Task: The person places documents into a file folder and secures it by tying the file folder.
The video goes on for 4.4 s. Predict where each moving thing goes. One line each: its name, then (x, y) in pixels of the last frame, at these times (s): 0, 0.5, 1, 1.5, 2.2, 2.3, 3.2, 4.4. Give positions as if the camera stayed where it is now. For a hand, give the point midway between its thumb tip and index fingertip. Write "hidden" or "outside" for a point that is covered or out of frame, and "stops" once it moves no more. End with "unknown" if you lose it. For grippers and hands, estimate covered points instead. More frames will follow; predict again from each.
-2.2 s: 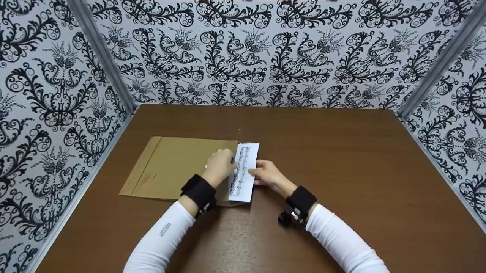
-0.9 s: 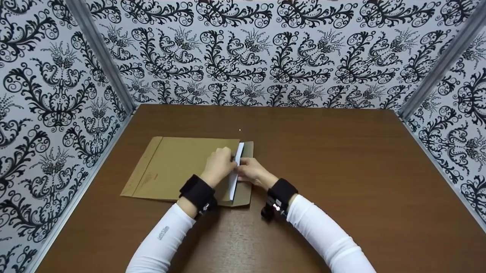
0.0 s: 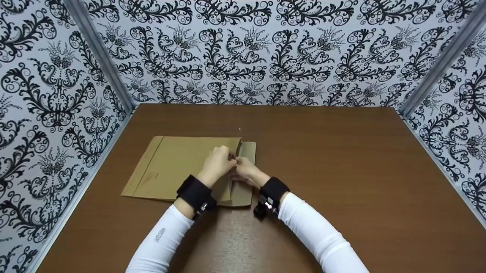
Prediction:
left hand: (233, 164) (236, 162) (235, 162) (237, 164) (239, 174) (238, 174) (217, 174) (216, 169)
right hand: (232, 167) (228, 167) (235, 168) (247, 171) (248, 177) (247, 176) (236, 180) (233, 198)

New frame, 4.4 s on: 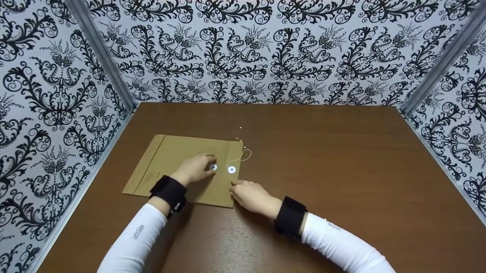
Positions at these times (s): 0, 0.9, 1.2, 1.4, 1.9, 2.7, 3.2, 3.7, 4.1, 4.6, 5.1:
brown string-tie file envelope: (188, 169) (188, 169) (190, 171) (191, 172) (204, 183) (243, 208) (266, 205) (274, 205) stops
left hand: (217, 168) (232, 157) (232, 157) (233, 157) (235, 158) (245, 166) (251, 172) (254, 176) (254, 176) (254, 174) (259, 158)
right hand: (234, 196) (234, 198) (238, 195) (243, 192) (260, 185) (280, 167) (285, 164) (285, 163) (285, 172) (284, 176) unknown

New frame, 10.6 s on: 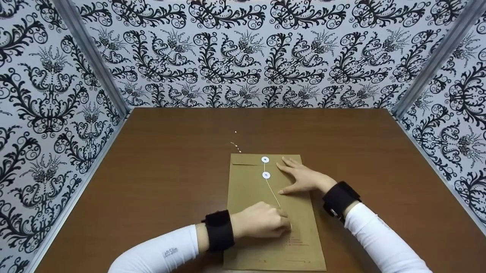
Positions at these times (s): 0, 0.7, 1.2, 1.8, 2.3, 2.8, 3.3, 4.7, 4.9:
left hand: (285, 230) (264, 195) (255, 177) (254, 181) stops

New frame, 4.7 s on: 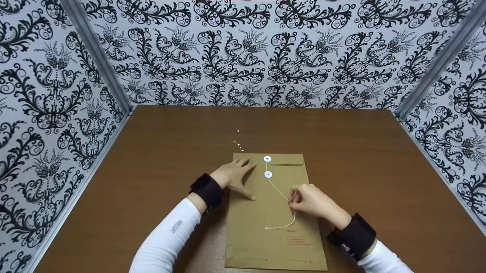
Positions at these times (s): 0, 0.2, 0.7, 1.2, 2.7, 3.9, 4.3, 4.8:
right hand: (293, 206) (297, 205) (305, 191) (305, 177) (286, 154) (266, 152) stops

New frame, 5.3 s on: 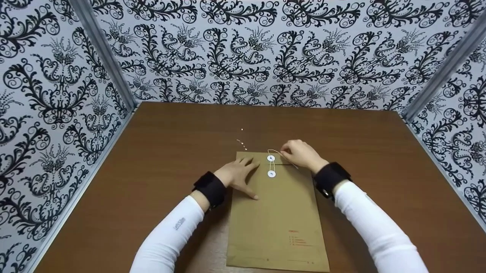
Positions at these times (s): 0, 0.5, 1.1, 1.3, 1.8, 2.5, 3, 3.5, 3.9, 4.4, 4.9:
left hand: (260, 181) (260, 181) (261, 173) (265, 167) (272, 160) (261, 159) (254, 162) (250, 174) (249, 184) (253, 196) (263, 204)
right hand: (282, 155) (289, 165) (290, 171) (291, 172) (294, 174) (291, 172) stops

